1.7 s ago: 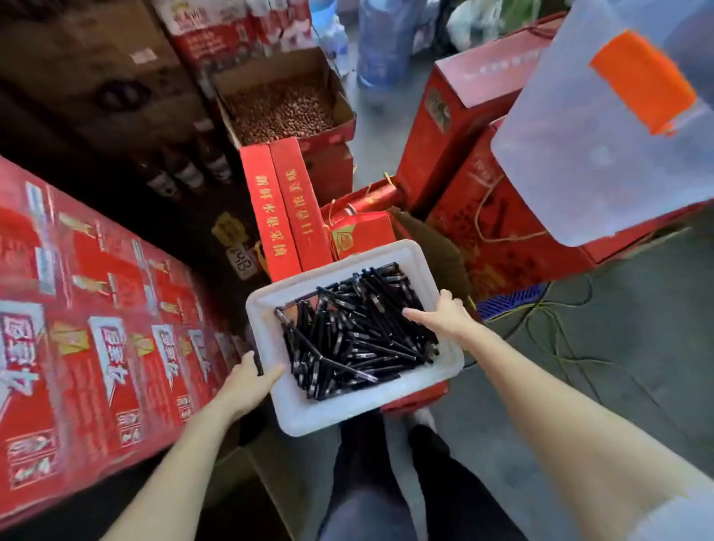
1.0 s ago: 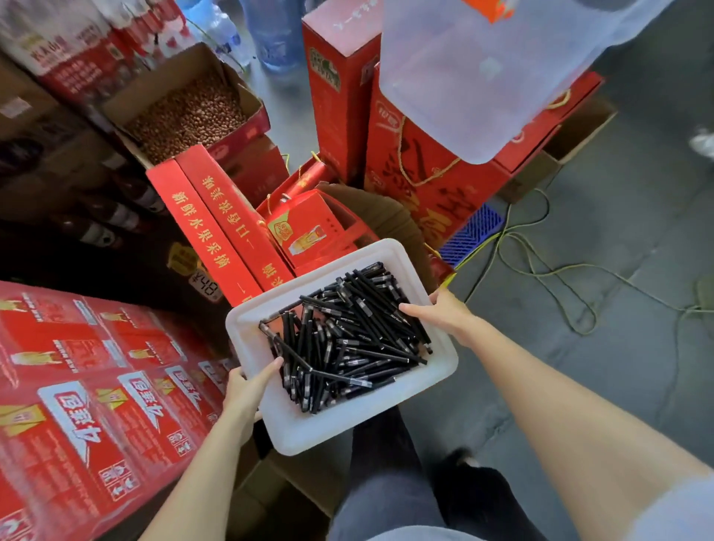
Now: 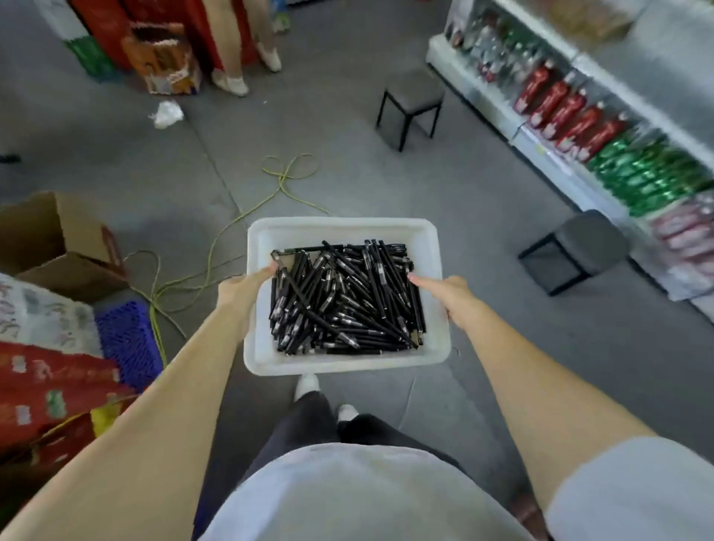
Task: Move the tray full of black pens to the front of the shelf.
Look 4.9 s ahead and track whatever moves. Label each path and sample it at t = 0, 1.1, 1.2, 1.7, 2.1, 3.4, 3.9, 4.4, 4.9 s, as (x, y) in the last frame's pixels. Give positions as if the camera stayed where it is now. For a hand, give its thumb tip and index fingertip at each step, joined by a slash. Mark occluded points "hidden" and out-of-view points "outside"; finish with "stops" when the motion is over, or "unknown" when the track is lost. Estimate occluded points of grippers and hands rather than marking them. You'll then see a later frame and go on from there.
white plastic tray of black pens: (347, 297) (589, 184) (614, 177) outside outside (700, 154) (676, 171) (681, 163) (679, 152)
left hand: (288, 256)/(268, 274) (586, 130)/(541, 134) (618, 122)/(570, 127) outside/(661, 98) outside/(704, 87) (687, 125)/(668, 123) (669, 141)/(653, 139) (674, 128)/(654, 130) (671, 115)/(657, 120)
right hand: (413, 271)/(437, 281) (647, 197)/(647, 235) (677, 188)/(677, 226) outside outside outside (707, 182)/(699, 197) outside/(713, 185) (711, 161)/outside

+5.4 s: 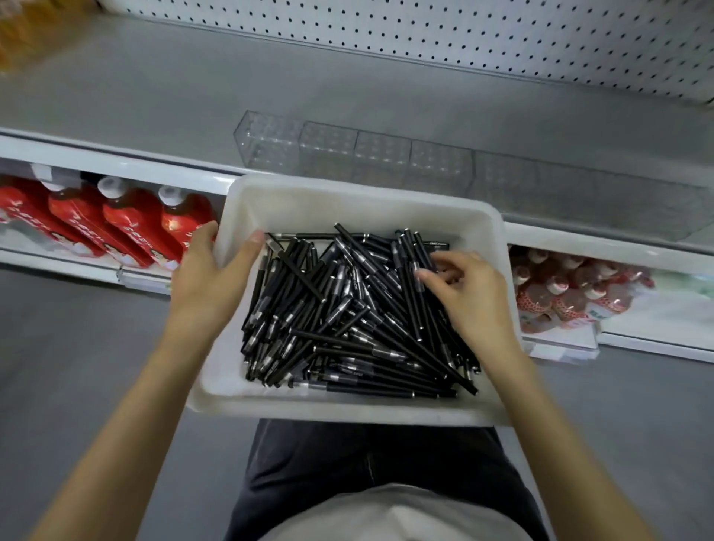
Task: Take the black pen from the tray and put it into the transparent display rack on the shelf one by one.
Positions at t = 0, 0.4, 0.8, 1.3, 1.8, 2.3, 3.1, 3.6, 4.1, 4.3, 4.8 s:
white plastic tray of black pens: (357, 303) (365, 298) (360, 296) (348, 320) stops
black pen: hidden hidden (414, 286) (288, 83) (247, 62) (252, 89) stops
black pen: hidden hidden hidden hidden hidden hidden (307, 281) (307, 281) (310, 283) (312, 262) (317, 129)
left hand: (258, 218)/(221, 209) (259, 200)/(231, 188) (252, 202)/(233, 192) (210, 128)/(191, 125) (242, 118)/(230, 110) (250, 125)/(229, 113) (270, 178)/(273, 172) (260, 190)/(270, 186) (237, 185)/(261, 185) (233, 183)/(261, 184) (295, 194)/(299, 190)
right hand: (419, 267)/(430, 255) (411, 273)/(424, 272) (406, 254)/(409, 250) (291, 47)/(294, 10) (245, 41)/(233, 5) (239, 59)/(234, 33) (335, 172)/(334, 157) (339, 267)/(342, 258) (289, 281)/(306, 283) (295, 269)/(306, 268) (282, 149)/(297, 135)

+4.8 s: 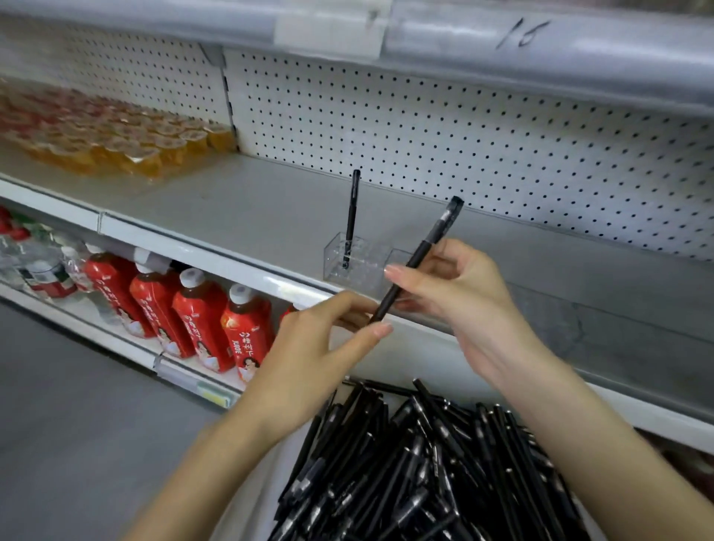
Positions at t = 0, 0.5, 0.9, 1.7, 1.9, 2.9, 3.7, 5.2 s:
black pen: (417, 259) (385, 225) (394, 185) (367, 213) (366, 221) stops
black pen: hidden hidden hidden hidden hidden hidden (434, 444) (390, 190)
left hand: (388, 321)/(389, 317) (355, 281)/(366, 281) (339, 251)/(322, 229) (343, 257)/(339, 240) (343, 256)/(337, 236) (349, 339)/(349, 311) (322, 350)/(313, 307) (346, 262)/(329, 232)
right hand: (382, 273)/(399, 262) (385, 203)/(384, 198) (390, 172)/(402, 166) (356, 207)/(372, 204) (357, 215)/(371, 212) (439, 428)/(446, 407) (398, 429)/(416, 428) (398, 168)/(412, 157)

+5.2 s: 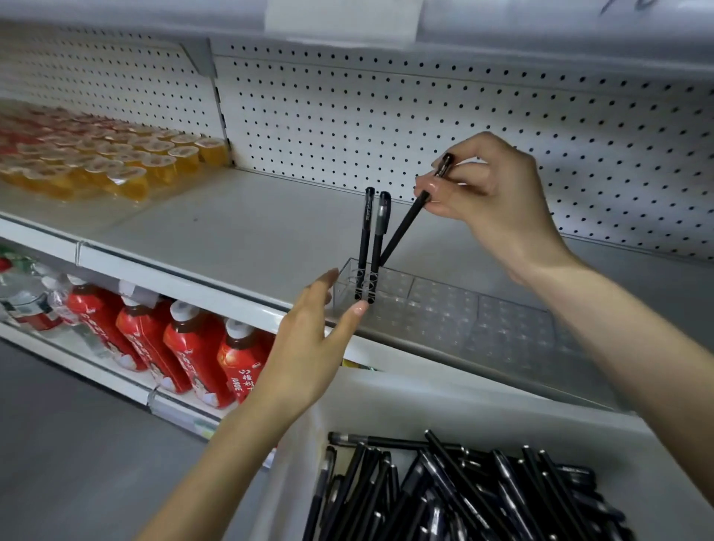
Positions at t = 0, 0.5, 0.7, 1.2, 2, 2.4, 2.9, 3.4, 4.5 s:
black pen: (414, 211) (412, 220) (400, 246) (396, 251) stops
left hand: (362, 300)/(340, 260) (361, 299)/(343, 258) (361, 299)/(343, 258) (360, 296)/(344, 258) (359, 295)/(344, 259) (358, 296)/(343, 258) (355, 293)/(335, 253) (372, 361)/(353, 303) (396, 449)/(370, 365)
right hand: (423, 184)/(441, 170) (415, 191)/(429, 174) (394, 221)/(409, 202) (389, 233)/(402, 212) (381, 191)/(385, 192) (370, 190)/(391, 196) (371, 187)/(384, 192) (430, 274)/(436, 250) (501, 503)/(521, 484)

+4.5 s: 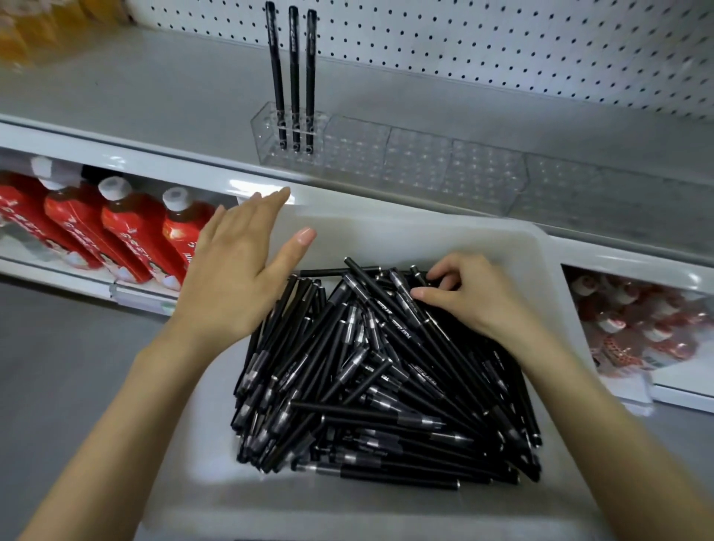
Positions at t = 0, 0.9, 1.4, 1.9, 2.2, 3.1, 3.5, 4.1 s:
black pen: hidden (427, 328) (424, 218) (346, 17) (340, 25) (322, 66) stops
left hand: (304, 231)/(288, 186) (308, 230)/(292, 187) (288, 171)/(279, 143) (279, 118)/(252, 90) stops
right hand: (407, 292)/(425, 280) (375, 285)/(382, 280) (400, 179)/(400, 152) outside outside (307, 56)/(325, 12) (308, 54)/(331, 24) (310, 57)/(333, 33)

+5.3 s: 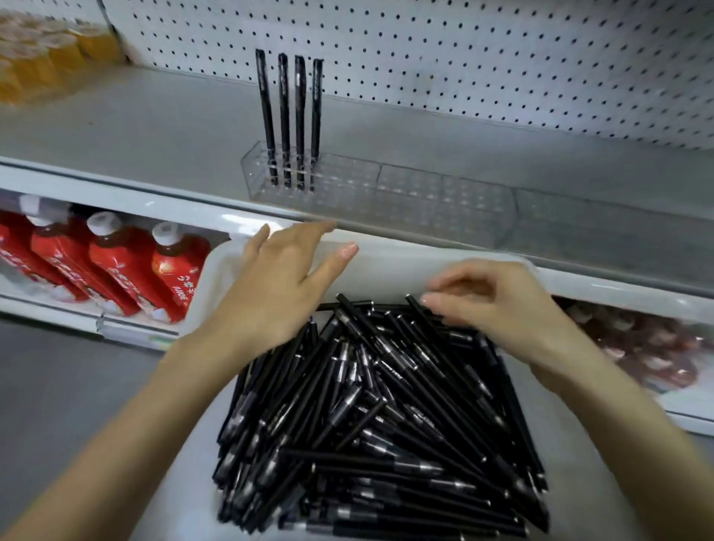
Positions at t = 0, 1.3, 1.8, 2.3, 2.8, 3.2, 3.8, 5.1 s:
black pen: (452, 355) (381, 77) (348, 78) (332, 113) (330, 126) stops
black pen: hidden hidden hidden hidden hidden hidden (481, 410) (399, 178)
left hand: (356, 249)/(341, 223) (336, 193)/(320, 158) (339, 201)/(320, 160) (345, 202)/(321, 155) (342, 200)/(320, 158) (375, 257)/(359, 222) (381, 278)/(367, 236) (351, 229)/(351, 214)
right hand: (421, 309)/(430, 298) (375, 40)/(400, 22) (345, 44)/(362, 31) (321, 95)/(337, 87) (324, 114)/(340, 103) (426, 283)/(428, 268) (428, 374)/(445, 370) (421, 161)/(423, 156)

